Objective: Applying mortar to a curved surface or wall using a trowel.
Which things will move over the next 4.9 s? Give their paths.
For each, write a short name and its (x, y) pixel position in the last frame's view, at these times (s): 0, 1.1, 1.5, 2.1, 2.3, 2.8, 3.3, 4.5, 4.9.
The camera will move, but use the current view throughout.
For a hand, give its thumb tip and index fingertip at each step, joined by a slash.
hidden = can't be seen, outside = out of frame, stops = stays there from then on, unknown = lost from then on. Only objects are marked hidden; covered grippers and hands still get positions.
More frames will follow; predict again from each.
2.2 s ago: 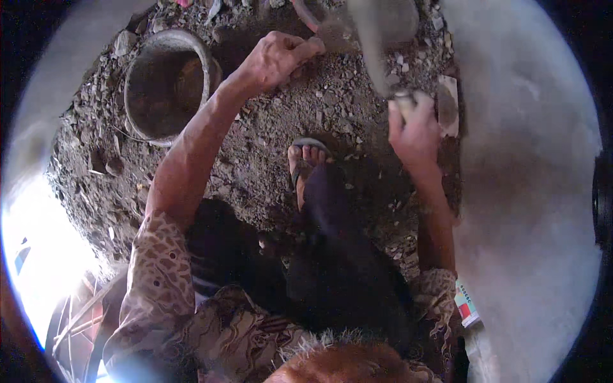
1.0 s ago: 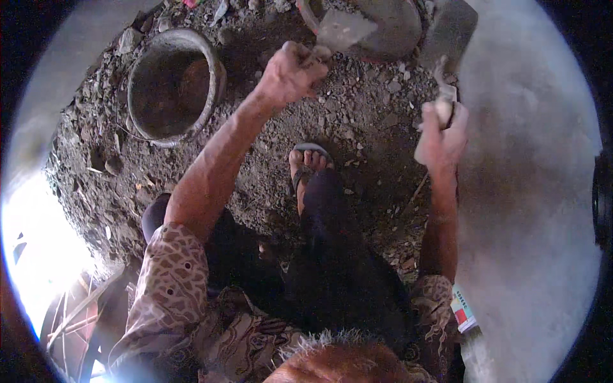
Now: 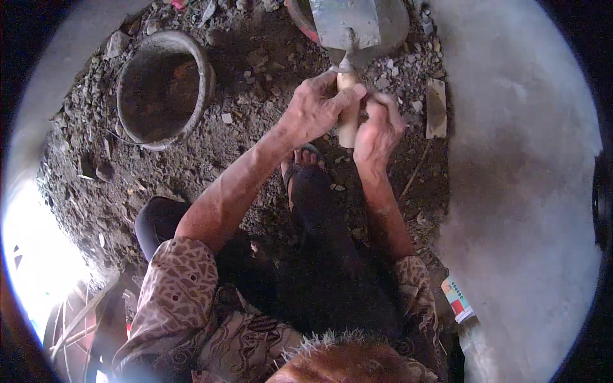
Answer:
wooden-handled trowel: (347, 43) (354, 1) (354, 2) (356, 3) (347, 5) (362, 13) (370, 28) (366, 17) (365, 16)
metal putty knife: hidden (400, 27) (429, 31) (437, 36) (405, 29) (446, 14) (419, 17) (402, 25) (417, 23)
left hand: (363, 87)/(352, 90) (342, 18)/(327, 30) (344, 13)/(331, 17) (340, 19)/(327, 26) (334, 24)/(325, 26) (324, 26)/(321, 15) (331, 30)/(328, 16) (338, 40)/(326, 25) (330, 38)/(329, 21)
right hand: (363, 97)/(363, 88) (401, 54)/(403, 53) (420, 51)/(420, 49) (408, 46)/(409, 48) (402, 52)/(404, 58) (469, 43)/(470, 43) (438, 29)/(442, 28) (394, 54)/(406, 44) (402, 57)/(410, 47)

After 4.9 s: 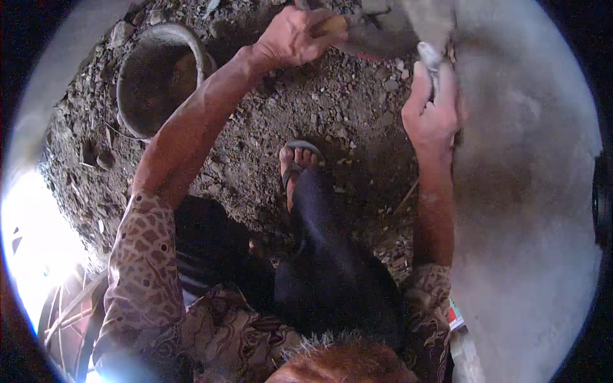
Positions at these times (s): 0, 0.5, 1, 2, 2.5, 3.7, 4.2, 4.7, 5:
wooden-handled trowel: (375, 15) (370, 15) (363, 8) (319, 2) (306, 6) (324, 37) (278, 19) (134, 74) (155, 102)
metal putty knife: (431, 27) (420, 26) (438, 33) (421, 45) (376, 55) (368, 56) (426, 90) (450, 108) (455, 112)
flat rectangular board: (452, 120) (452, 120) (452, 120) (452, 120) (452, 120) (452, 120) (452, 120) (443, 107) (449, 108)
left hand: (336, 37)/(338, 18) (324, 39)/(331, 14) (327, 27)/(324, 21) (292, 8)/(317, 20) (282, 28)/(318, 42) (292, 41)/(319, 69) (264, 22)/(283, 37) (115, 132)/(116, 122) (130, 144)/(133, 133)
right hand: (412, 63)/(422, 53) (414, 60)/(426, 51) (406, 62)/(414, 57) (417, 84)/(417, 80) (389, 102)/(400, 85) (407, 91)/(406, 73) (445, 48)/(458, 41) (433, 125)/(455, 128) (440, 129)/(455, 138)

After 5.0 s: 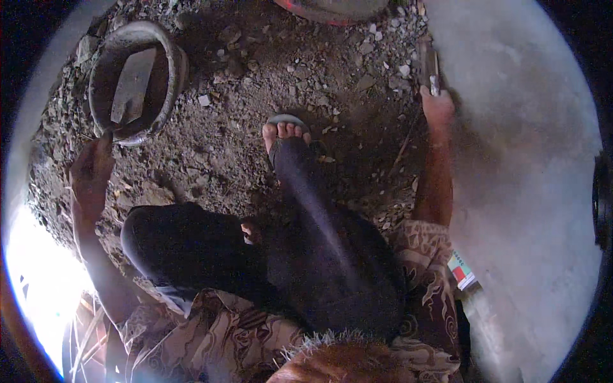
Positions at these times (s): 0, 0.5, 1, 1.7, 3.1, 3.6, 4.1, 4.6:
wooden-handled trowel: (128, 101) (132, 107) (136, 113) stops
metal putty knife: (434, 69) (395, 35) (338, 21) outside outside outside outside (331, 7)
flat rectangular board: (427, 65) (343, 52) (275, 19) (265, 20) (278, 39) (263, 7) (265, 4) outside
left hand: (109, 149)/(110, 138) (171, 88)/(165, 72) (264, 42)/(268, 31) (245, 30)/(247, 21) (249, 36)/(246, 15) (241, 20)/(235, 19) (232, 26)/(244, 20) (275, 12)/(272, 1)
right hand: (421, 87)/(438, 94) (372, 82)/(356, 83) (330, 57)/(335, 62) (329, 24)/(338, 30) (326, 49)/(341, 28) (333, 14)/(339, 27) (349, 20)/(350, 21) (331, 31)/(340, 16)

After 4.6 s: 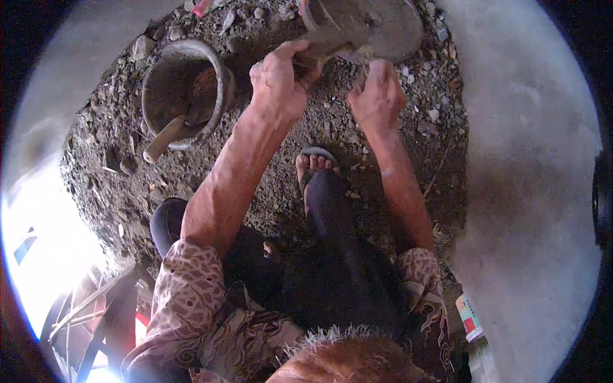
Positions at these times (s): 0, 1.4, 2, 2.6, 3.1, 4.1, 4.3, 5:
metal putty knife: (362, 53) (370, 45) (436, 57) (467, 92) (455, 165) hidden hidden hidden
flat rectangular board: (321, 46) (331, 40) (317, 20) (326, 13) (327, 18) (326, 28) (291, 18) hidden
round red basin of mortar: (362, 17) (362, 17) (362, 17) (362, 17) (376, 32) (386, 15) outside hidden
left hand: (310, 55)/(308, 43) (323, 57)/(322, 57) (314, 40)/(309, 34) (326, 28)/(322, 26) (330, 20)/(331, 19) (338, 44)/(342, 37) (311, 36)/(313, 22) unknown
right hand: (361, 76)/(369, 62) (384, 75)/(374, 78) (419, 80)/(434, 82) (440, 98)/(451, 105) (423, 177)/(438, 177) (445, 147)/(457, 155) (456, 134)/(458, 137) unknown

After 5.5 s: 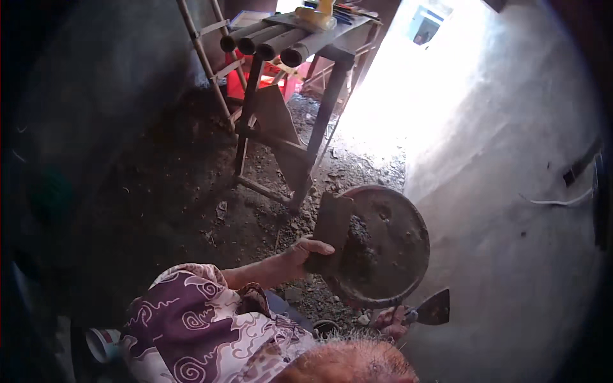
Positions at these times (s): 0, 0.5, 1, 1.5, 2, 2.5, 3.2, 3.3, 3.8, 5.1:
metal putty knife: (431, 309) (442, 190) (440, 175) (443, 209) (438, 205) (426, 143) (444, 122) (443, 118) (448, 86) (352, 13)
flat rectangular board: (330, 233) (320, 180) (329, 177) (339, 169) (341, 171) (346, 140) (385, 100) (387, 97) (404, 68) (337, 32)
round red basin of mortar: (374, 246) (368, 168) (374, 166) (377, 172) (378, 177) (375, 135) (402, 104) (404, 102) (416, 72) (339, 33)
thin metal rod: hidden (410, 228) (415, 211) (408, 223) (429, 199) (410, 160) (435, 120) (435, 117) (436, 96) (340, 29)
left hand: (330, 248)/(336, 246) (323, 190)/(326, 185) (332, 190)/(332, 184) (342, 180)/(346, 178) (344, 183)/(351, 182) (355, 148)/(355, 142) (389, 105)/(390, 105) (391, 104)/(392, 103) (408, 73)/(409, 74) (342, 29)/(330, 32)
right hand: (403, 309)/(404, 306) (417, 202)/(421, 204) (415, 190)/(419, 191) (414, 214)/(419, 217) (411, 210)/(415, 212) (409, 154)/(412, 156) (428, 127)/(431, 129) (428, 125)/(432, 127) (434, 92)/(435, 92) (347, 22)/(345, 23)

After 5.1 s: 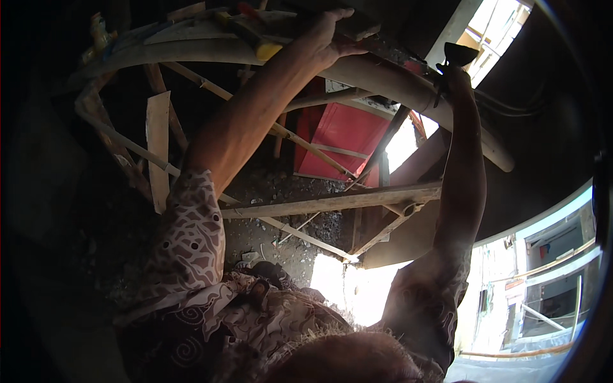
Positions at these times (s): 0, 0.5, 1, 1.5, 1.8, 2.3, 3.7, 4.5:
metal putty knife: (459, 56) (476, 68) (457, 52) (465, 49) outside outside outside outside
flat rectangular board: (350, 21) (328, 38) (328, 38) (328, 38) (328, 38) (328, 38) (328, 38) hidden
round red basin of mortar: (383, 46) (368, 51) (368, 51) (368, 51) (368, 51) (368, 51) (368, 51) hidden
thin metal rod: (440, 91) (463, 131) (448, 121) (452, 127) (414, 91) (416, 101) (336, 52) (249, 29)
hammer with yellow-tipped handle: (245, 34) (245, 34) (245, 34) (245, 34) (260, 45) (209, 45) (105, 69) (105, 69)
left hand: (353, 14)/(349, 23) (338, 43)/(337, 65) (325, 42)/(332, 66) (250, 12)/(227, 23) (265, 16)/(239, 3) (235, 22)/(220, 10) (164, 12)/(161, 3) (171, 23)/(165, 16)
right hand: (440, 65)/(438, 68) (465, 87)/(462, 96) (447, 77)/(445, 90) (445, 75)/(447, 86) (390, 31)/(394, 38) (401, 37)/(405, 43) outside/(327, 5) outside

